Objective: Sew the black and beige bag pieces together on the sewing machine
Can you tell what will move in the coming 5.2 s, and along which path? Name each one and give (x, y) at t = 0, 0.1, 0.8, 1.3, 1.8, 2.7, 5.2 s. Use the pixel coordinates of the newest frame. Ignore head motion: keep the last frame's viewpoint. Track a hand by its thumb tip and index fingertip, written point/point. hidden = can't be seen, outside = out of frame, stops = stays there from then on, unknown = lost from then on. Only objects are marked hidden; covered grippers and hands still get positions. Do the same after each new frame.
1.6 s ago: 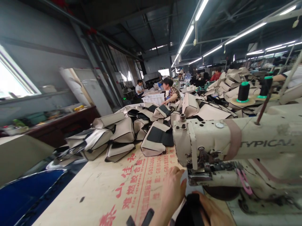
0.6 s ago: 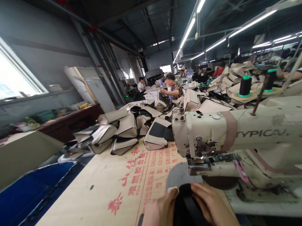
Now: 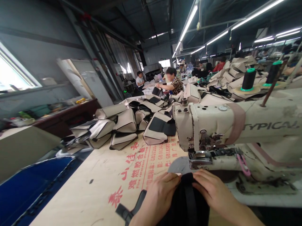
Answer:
black and beige bag with buckle strap: (186, 202) (185, 200) (191, 199) (181, 202) (191, 199) (194, 197) (168, 174)
left hand: (178, 183)/(187, 183) (181, 182)/(188, 181) (186, 188)/(184, 175) (173, 190)/(190, 191) (185, 185)/(188, 180) (188, 180)/(194, 180) unknown
right hand: (194, 184)/(189, 180) (195, 182)/(190, 180) (190, 185)/(190, 180) (189, 193)/(195, 196) (190, 189)/(198, 190) (196, 182)/(193, 178) (190, 162)/(183, 165)

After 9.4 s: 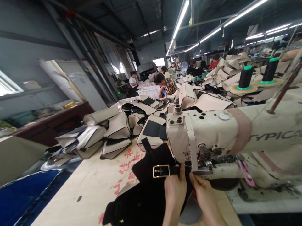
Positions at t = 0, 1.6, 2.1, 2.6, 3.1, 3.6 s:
black and beige bag with buckle strap: (149, 192) (149, 192) (149, 193) (150, 187) (149, 187) (149, 184)

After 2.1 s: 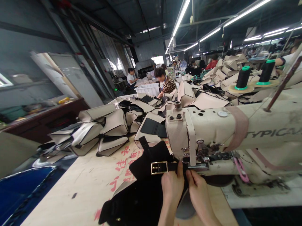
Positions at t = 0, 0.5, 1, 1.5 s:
black and beige bag with buckle strap: (146, 190) (147, 184) (147, 184) (146, 181)
right hand: (188, 171)/(184, 177) (188, 167)/(186, 179) (186, 176)/(188, 186) (188, 172)/(188, 186)

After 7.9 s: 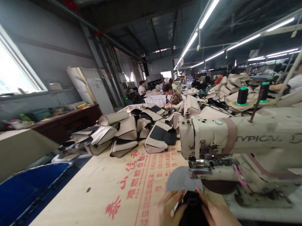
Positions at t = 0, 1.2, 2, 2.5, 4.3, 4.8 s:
black and beige bag with buckle strap: (192, 210) (193, 204) (193, 205) (194, 206) (177, 191) (174, 183)
left hand: (185, 201)/(188, 191) (183, 194)/(192, 185) (185, 189)/(191, 187) (187, 190)/(189, 185) (185, 161)/(184, 166) unknown
right hand: (204, 202)/(195, 188) (196, 191)/(197, 198) (199, 191)/(193, 189) (201, 193)/(195, 192) (192, 182)/(189, 187) (192, 170)/(188, 175)

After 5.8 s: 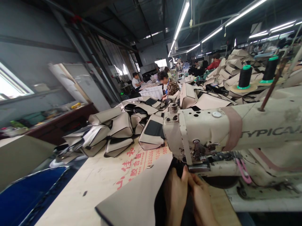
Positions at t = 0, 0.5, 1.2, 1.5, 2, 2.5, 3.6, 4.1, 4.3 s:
black and beige bag with buckle strap: (152, 197) (150, 195) (151, 197) (151, 197) (153, 199) (154, 201) (148, 202) (153, 202) (153, 202)
left hand: (185, 168)/(182, 174) (183, 166)/(182, 176) (183, 168)/(179, 180) (183, 166)/(179, 178) (182, 167)/(178, 179) (183, 168)/(180, 180) (178, 202)/(188, 193) (187, 171)/(187, 173) (184, 182)/(184, 188)
right hand: (187, 176)/(184, 178) (188, 173)/(184, 171) (188, 174)/(185, 172) (188, 173)/(186, 171) (198, 180)/(195, 180) (194, 170)/(193, 168) (204, 202)/(201, 204) (194, 193)/(194, 197) (197, 186)/(195, 184)

